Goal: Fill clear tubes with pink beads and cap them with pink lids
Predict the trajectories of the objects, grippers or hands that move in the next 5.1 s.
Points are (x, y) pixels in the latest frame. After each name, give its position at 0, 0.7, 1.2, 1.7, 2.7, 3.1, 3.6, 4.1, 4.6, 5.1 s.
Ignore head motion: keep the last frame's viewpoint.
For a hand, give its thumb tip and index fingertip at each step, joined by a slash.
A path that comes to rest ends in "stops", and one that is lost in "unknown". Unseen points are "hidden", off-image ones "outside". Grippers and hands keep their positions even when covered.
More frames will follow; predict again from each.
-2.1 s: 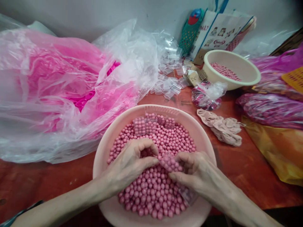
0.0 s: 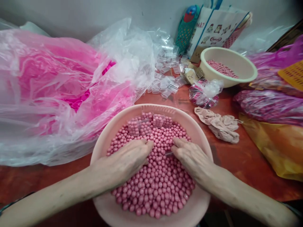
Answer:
clear plastic tube: (170, 154) hidden hidden hidden (159, 162) (161, 160) (166, 152) (161, 157) (175, 127) (168, 124)
left hand: (138, 161)/(155, 149) (143, 164)/(155, 153) (141, 165)/(151, 155) (140, 169)/(153, 159) (153, 168)/(162, 159) (152, 160)/(157, 161) (147, 152)/(153, 150) (153, 163)/(159, 160) (146, 150)/(153, 138) (143, 155)/(151, 143)
right hand: (184, 161)/(171, 154) (177, 163)/(159, 150) (175, 159)/(165, 156) (174, 170)/(158, 159) (163, 170)/(160, 166) (163, 169)/(165, 168) (167, 156)/(167, 155) (164, 164)/(163, 162) (177, 131)/(176, 134) (170, 129)/(174, 131)

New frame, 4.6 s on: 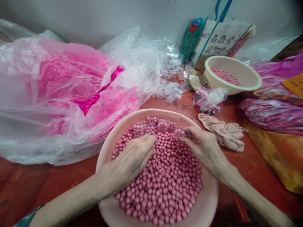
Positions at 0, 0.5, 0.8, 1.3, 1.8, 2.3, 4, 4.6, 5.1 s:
clear plastic tube: (180, 133) (172, 129) stops
clear plastic tube: hidden hidden hidden hidden hidden hidden hidden (184, 142) (178, 142)
clear plastic tube: hidden hidden hidden hidden hidden hidden (141, 161) (149, 165) (151, 175)
clear plastic tube: hidden hidden hidden hidden hidden hidden (138, 171) (144, 177) (152, 190)
left hand: (152, 154)/(158, 143) (148, 160)/(156, 147) (149, 106)/(150, 110) (169, 98)/(171, 92) (165, 108)/(169, 87) (168, 88)/(169, 86) (135, 163)/(145, 157) (150, 165)/(152, 161) (142, 164)/(153, 157)
right hand: (182, 137)/(181, 139) (174, 135)/(178, 137) (185, 105)/(188, 105) (174, 87)/(176, 83) (173, 90)/(176, 86) unknown

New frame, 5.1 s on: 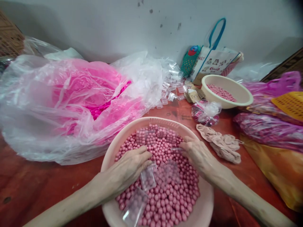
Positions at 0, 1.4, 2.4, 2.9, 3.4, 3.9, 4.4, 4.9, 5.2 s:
clear plastic tube: (177, 149) (164, 150) (179, 140) stops
clear plastic tube: (173, 172) (173, 172) (173, 172) (171, 166) (169, 160) (166, 154) (174, 157) (190, 144) (185, 145)
left hand: (142, 167)/(153, 161) (155, 157)/(159, 153) (149, 166)/(155, 159) (142, 168)/(155, 157) (151, 163)/(156, 153) (150, 163)/(155, 150) (171, 160)/(178, 162) (161, 148)/(162, 150) (134, 172)/(146, 166)
right hand: (183, 151)/(184, 158) (165, 153)/(163, 150) (188, 152)/(181, 151) (190, 170)/(173, 158) unknown

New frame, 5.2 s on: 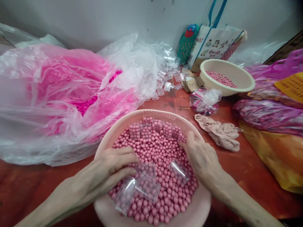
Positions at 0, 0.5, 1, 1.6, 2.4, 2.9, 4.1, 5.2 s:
clear plastic tube: (179, 172) (177, 171) (176, 158) (176, 153) (176, 146) (173, 150) (165, 152) (178, 139)
clear plastic tube: (146, 172) (160, 172) (135, 157) (139, 155) (145, 153) (142, 150) stops
left hand: (128, 170)/(141, 162) (148, 174)/(156, 172) (135, 156)/(138, 160) (136, 170)/(151, 163) (141, 160)/(147, 147) (138, 157)/(144, 146) (136, 162)/(146, 149) (137, 162)/(143, 143)
right hand: (187, 144)/(187, 145) (180, 178)/(174, 167) (177, 160)/(176, 158) (174, 167)/(161, 153) (173, 149)/(177, 153) (173, 155)/(178, 159) (166, 154)/(164, 142) (180, 144)/(182, 138)

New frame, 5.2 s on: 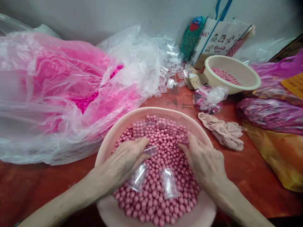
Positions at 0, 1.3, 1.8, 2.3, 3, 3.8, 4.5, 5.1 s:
clear plastic tube: (169, 183) (164, 183) (187, 169) (170, 161) (182, 167) (181, 174) (162, 165) (168, 152)
clear plastic tube: (137, 178) hidden hidden hidden hidden (130, 169) (131, 166) hidden
left hand: (141, 162)/(148, 142) (143, 172)/(160, 159) (136, 166)/(154, 162) unknown
right hand: (185, 144)/(186, 137) (171, 191)/(155, 181) (194, 171)/(184, 174) (173, 166)/(173, 169) (185, 170)/(179, 163) (189, 170)/(187, 176) (163, 176)/(169, 172) (164, 163)/(170, 160)

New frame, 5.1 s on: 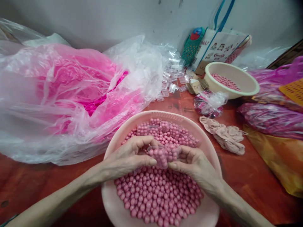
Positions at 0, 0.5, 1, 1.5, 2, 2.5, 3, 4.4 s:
clear plastic tube: (159, 157) (162, 162) (161, 170) (161, 162) (152, 146) (156, 162) (157, 168) (155, 169)
clear plastic tube: (172, 153) (170, 149) (165, 155) (167, 149) (163, 132) stops
left hand: (160, 163)/(161, 157) (165, 170)/(165, 166) (164, 178)/(160, 175) (164, 166)/(164, 165) (154, 149)/(153, 149) (157, 167)/(160, 162) (157, 172)/(161, 165) (156, 167)/(162, 158)
right hand: (168, 164)/(173, 161) (173, 155)/(168, 141) (169, 164)/(169, 164) (171, 153)/(167, 146) (175, 138)/(167, 135) (160, 167)/(159, 164) (164, 171)/(168, 169) (163, 170)/(163, 168)

